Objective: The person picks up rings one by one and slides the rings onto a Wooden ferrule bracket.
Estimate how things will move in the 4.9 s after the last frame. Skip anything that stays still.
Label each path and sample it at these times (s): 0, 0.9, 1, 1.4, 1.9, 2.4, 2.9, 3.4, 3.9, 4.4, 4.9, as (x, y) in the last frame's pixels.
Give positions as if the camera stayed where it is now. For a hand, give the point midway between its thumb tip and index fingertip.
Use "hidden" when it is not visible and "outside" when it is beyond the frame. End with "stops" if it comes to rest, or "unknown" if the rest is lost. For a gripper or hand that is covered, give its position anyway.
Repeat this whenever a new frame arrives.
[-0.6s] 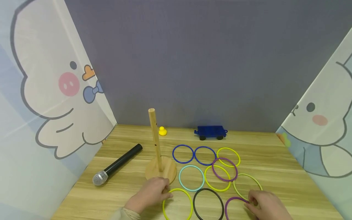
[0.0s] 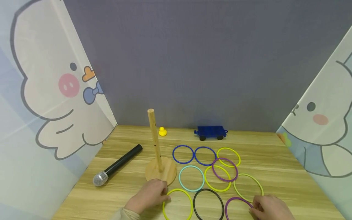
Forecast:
purple ring: (242, 212) (242, 213) (243, 215) (242, 214) (238, 208) (233, 192) (225, 179) (217, 165) (205, 153) (193, 143) (180, 134)
left hand: (166, 203) (166, 202) (166, 202) (160, 189) (157, 177) (158, 177) stops
right hand: (256, 218) (256, 219) (257, 218) (257, 216) (254, 208) (247, 191) (240, 175) (231, 162) (219, 150) (208, 139) (196, 128)

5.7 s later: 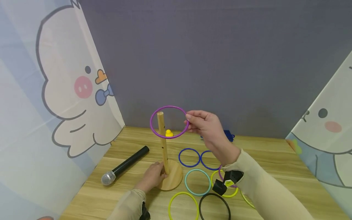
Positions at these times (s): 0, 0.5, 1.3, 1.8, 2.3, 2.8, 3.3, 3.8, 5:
purple ring: (169, 122) (171, 131) (173, 144) (173, 152) (174, 159) (175, 163) (175, 166) (176, 168) (168, 173)
right hand: (186, 116) (186, 124) (186, 142) (185, 150) (186, 157) (186, 162) (186, 165) (186, 167) (178, 175)

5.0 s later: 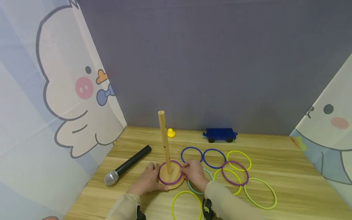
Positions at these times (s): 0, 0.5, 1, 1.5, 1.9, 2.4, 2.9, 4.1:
yellow ring: (187, 207) (187, 207) (187, 207) (187, 207) (187, 208) (186, 205) (187, 197) (191, 158)
right hand: (180, 174) (186, 180) (196, 201) (196, 205) (197, 204) (196, 201) (198, 194) (205, 155)

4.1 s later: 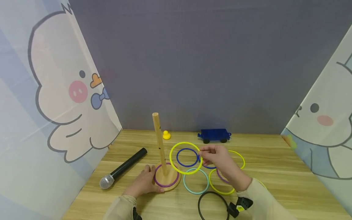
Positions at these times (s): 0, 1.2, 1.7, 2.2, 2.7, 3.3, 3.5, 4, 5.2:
yellow ring: (186, 158) (175, 132) (166, 124) (163, 125) (165, 136) (167, 147) (167, 151) (168, 158) (168, 174)
right hand: (200, 155) (191, 127) (182, 118) (178, 121) (179, 132) (179, 144) (179, 148) (180, 155) (177, 172)

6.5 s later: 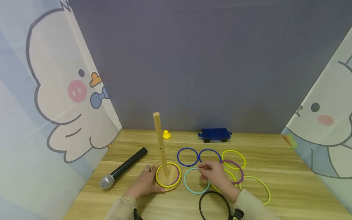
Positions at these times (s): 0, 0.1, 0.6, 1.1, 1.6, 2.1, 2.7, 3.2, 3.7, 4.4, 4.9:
purple ring: (230, 172) (230, 172) (230, 172) (230, 172) (230, 172) (230, 172) (231, 172) (230, 172) (228, 167) (218, 160) (212, 153)
right hand: (199, 172) (202, 173) (222, 176) (235, 177) (246, 175) (246, 177) (245, 178) (245, 176) (242, 170) (233, 160) (226, 152)

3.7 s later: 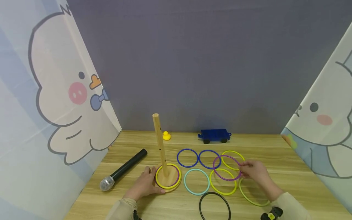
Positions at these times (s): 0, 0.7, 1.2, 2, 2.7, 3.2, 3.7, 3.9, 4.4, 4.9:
purple ring: (227, 168) (218, 161) (211, 154) (200, 145) (189, 136) (177, 129) (164, 124) (164, 125) (165, 131) (167, 141)
right hand: (242, 170) (232, 161) (226, 152) (215, 141) (203, 131) (192, 123) (179, 119) (178, 119) (178, 126) (180, 138)

